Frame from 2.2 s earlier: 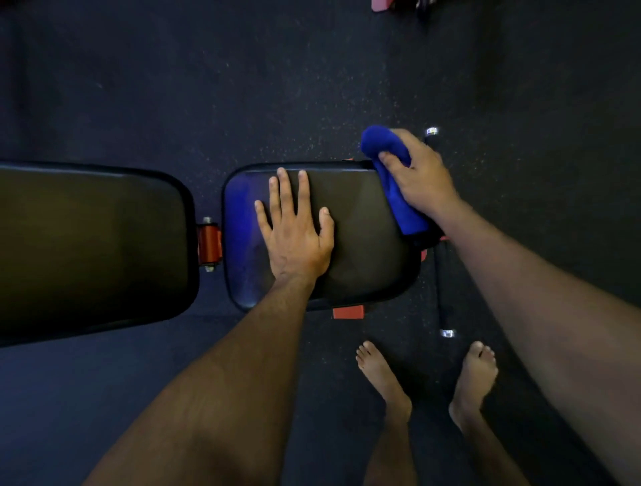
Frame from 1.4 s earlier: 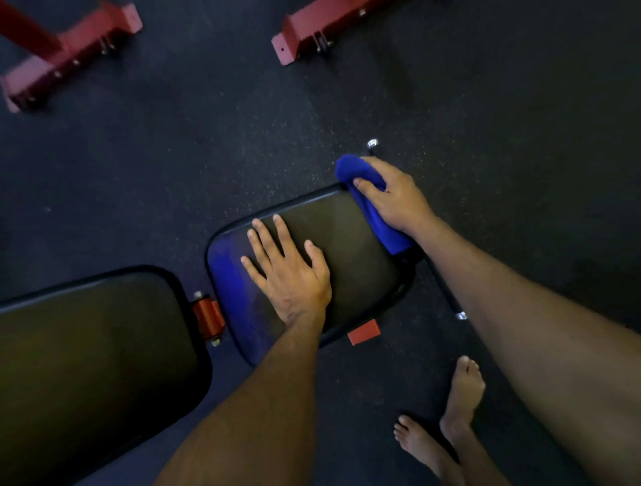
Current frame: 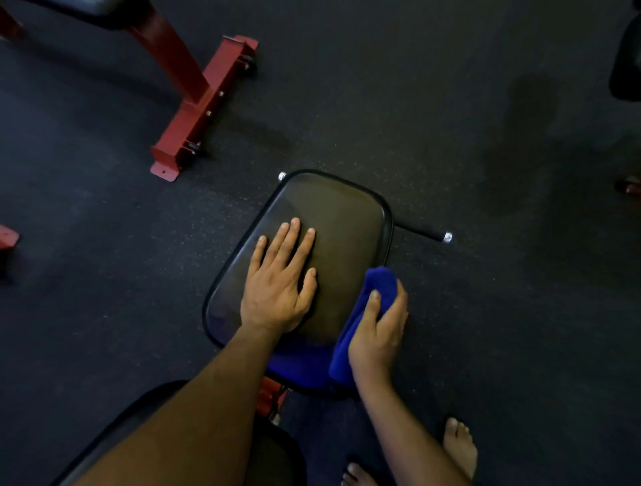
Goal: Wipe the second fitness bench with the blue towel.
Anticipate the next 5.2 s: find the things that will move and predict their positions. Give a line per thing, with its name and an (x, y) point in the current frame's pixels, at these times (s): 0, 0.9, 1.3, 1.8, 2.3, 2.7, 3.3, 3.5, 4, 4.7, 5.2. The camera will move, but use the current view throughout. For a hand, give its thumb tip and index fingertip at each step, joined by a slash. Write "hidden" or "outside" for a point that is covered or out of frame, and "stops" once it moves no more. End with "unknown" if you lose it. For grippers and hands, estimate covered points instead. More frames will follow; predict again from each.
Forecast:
blue towel: (362, 323) (364, 319) (383, 208) (365, 300) (364, 211) (349, 205) (343, 236) (317, 201) (334, 207) (277, 259) (295, 272)
left hand: (309, 269)/(304, 229) (310, 269)/(304, 231) (310, 268)/(304, 230) (310, 269)/(303, 230) (311, 268)/(304, 229) (267, 339)/(232, 315) (264, 366)/(233, 330) (267, 365)/(234, 330) (266, 365)/(233, 332) (230, 389)/(200, 362) (220, 457)/(176, 415)
right hand: (374, 292)/(388, 278) (376, 278)/(388, 257) (372, 186)/(371, 183) (372, 272)/(391, 252) (358, 191)/(350, 156) (319, 199)/(315, 172) (332, 263)/(308, 234) (282, 214)/(271, 189) (314, 204)/(301, 178) (241, 293)/(226, 269) (265, 293)/(248, 264)

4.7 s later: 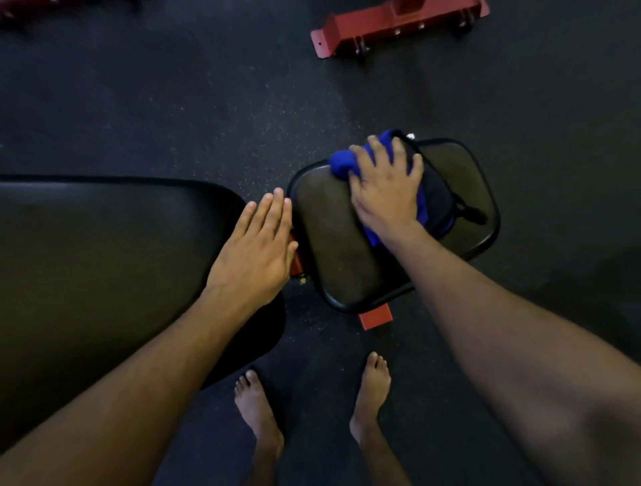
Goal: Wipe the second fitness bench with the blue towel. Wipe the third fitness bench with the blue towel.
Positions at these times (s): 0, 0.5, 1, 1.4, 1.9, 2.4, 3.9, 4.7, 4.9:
blue towel: (393, 187) (399, 208) (415, 236) (348, 240) outside hidden hidden hidden hidden
left hand: (291, 238)/(281, 201) (256, 270)/(244, 217) (255, 265)/(243, 218) (254, 266)/(246, 221) (289, 385)/(274, 278) unknown
right hand: (346, 185)/(349, 158) (365, 202)/(371, 170) (382, 223)/(384, 194) (323, 260)/(304, 233) (449, 382)/(414, 329) unknown

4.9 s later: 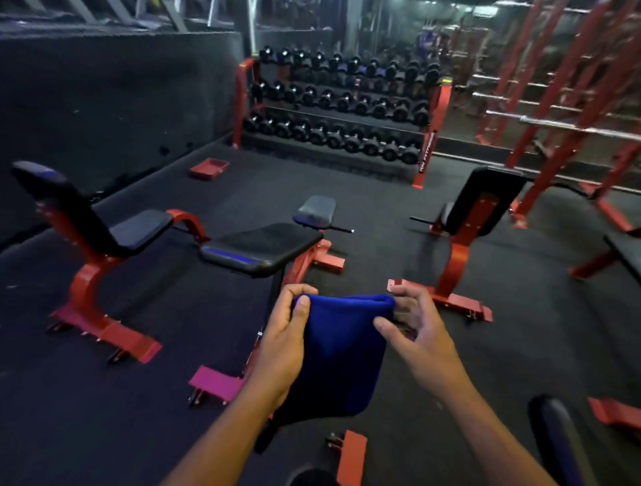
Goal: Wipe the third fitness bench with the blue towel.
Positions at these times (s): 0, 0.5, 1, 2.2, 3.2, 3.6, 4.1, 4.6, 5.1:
blue towel: (335, 353) (346, 257) (383, 203) (447, 144) (498, 157) (496, 155) (497, 159) (498, 164) (506, 164)
left hand: (305, 299)/(320, 298) (330, 215)/(334, 219) (374, 175)/(379, 185) (437, 139)/(441, 135) (500, 151)/(516, 152) (509, 164)/(527, 166) (506, 169)/(522, 168) (500, 176)/(511, 170) (499, 175)/(515, 179)
right hand: (373, 325)/(385, 296) (366, 231)/(359, 232) (399, 177)/(394, 183) (463, 134)/(459, 137) (513, 154)/(512, 156) (507, 155)/(502, 156) (500, 159)/(508, 161) (497, 163)/(505, 166) (500, 164)/(515, 165)

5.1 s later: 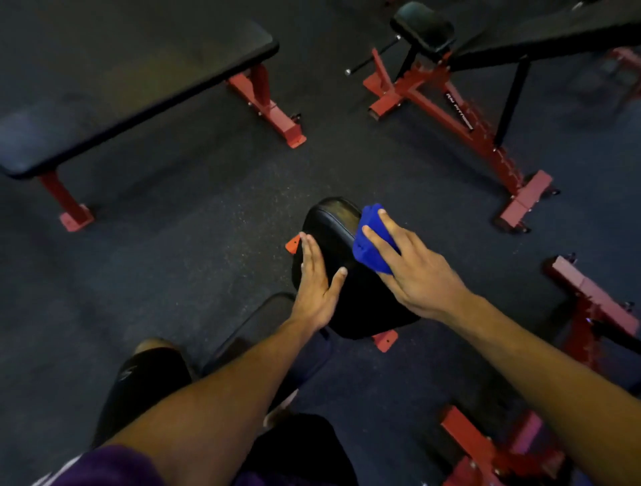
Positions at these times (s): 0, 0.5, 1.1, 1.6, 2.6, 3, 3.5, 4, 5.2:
blue towel: (377, 243) (381, 246) (353, 216) (352, 214) (416, 312) (397, 327) (399, 326) (380, 338) (408, 326)
left hand: (343, 268)/(307, 237) (334, 257)/(311, 246) (336, 271)/(309, 246) (321, 301)/(310, 247) (381, 283)/(418, 289) (380, 283)/(413, 290) (381, 282)/(416, 291) stops
right hand: (372, 265)/(365, 220) (383, 272)/(372, 233) (345, 229)/(338, 196) (325, 213)/(317, 181) (439, 308)/(434, 298) (432, 309)/(430, 298) (434, 324)/(435, 313) (421, 318)/(414, 308) (422, 325)/(427, 313)

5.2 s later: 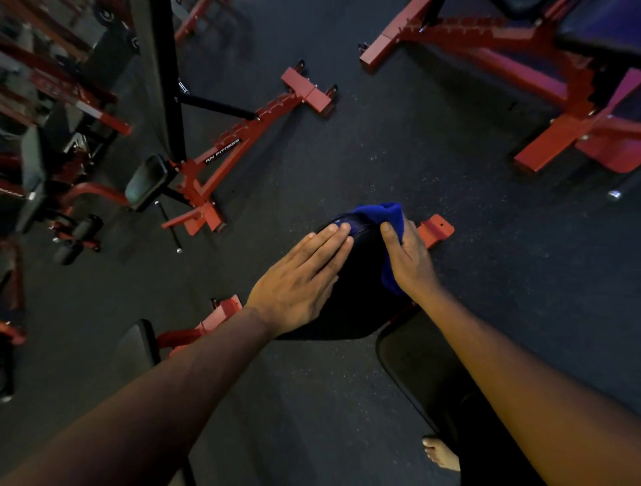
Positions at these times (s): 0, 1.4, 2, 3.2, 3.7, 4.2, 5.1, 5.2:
blue towel: (389, 238) (420, 283) (406, 259) (424, 275) (411, 260) (442, 292) (353, 277) (339, 255)
left hand: (332, 271)/(343, 232) (335, 269)/(348, 230) (339, 268)/(347, 230) (340, 268)/(350, 232) (337, 269)/(349, 232) (339, 271)/(349, 233) (313, 322)/(261, 293) (308, 318)/(257, 293)
right hand: (386, 225)/(375, 217) (421, 257)/(414, 259) (412, 248)/(407, 246) (422, 251)/(417, 254) (415, 253)/(410, 245) (455, 265)/(452, 260) (339, 221)/(333, 232) (318, 199)/(313, 215)

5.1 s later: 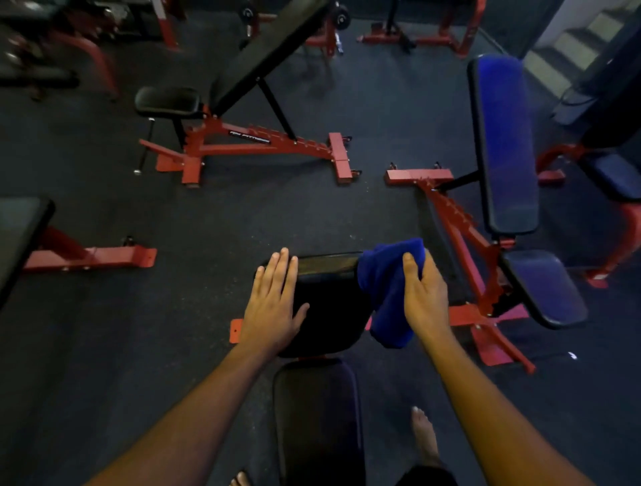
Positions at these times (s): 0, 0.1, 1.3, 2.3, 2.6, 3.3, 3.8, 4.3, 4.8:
blue towel: (392, 289) (391, 271) (346, 211) (286, 187) (298, 188) (232, 245) (251, 296) (247, 287) (256, 302)
left hand: (305, 306)/(291, 260) (306, 300)/(288, 258) (324, 271)/(283, 262) (299, 243)/(268, 259) (303, 216)/(278, 243) (291, 241)/(268, 264) (291, 259)/(270, 271) (296, 263)/(272, 274) (296, 264)/(273, 275)
right hand: (410, 253)/(401, 257) (403, 234)/(395, 240) (322, 195)/(324, 191) (252, 181)/(250, 187) (271, 189)/(264, 195) (216, 243)/(204, 259) (242, 290)/(254, 319) (245, 280)/(251, 305) (245, 305)/(253, 326)

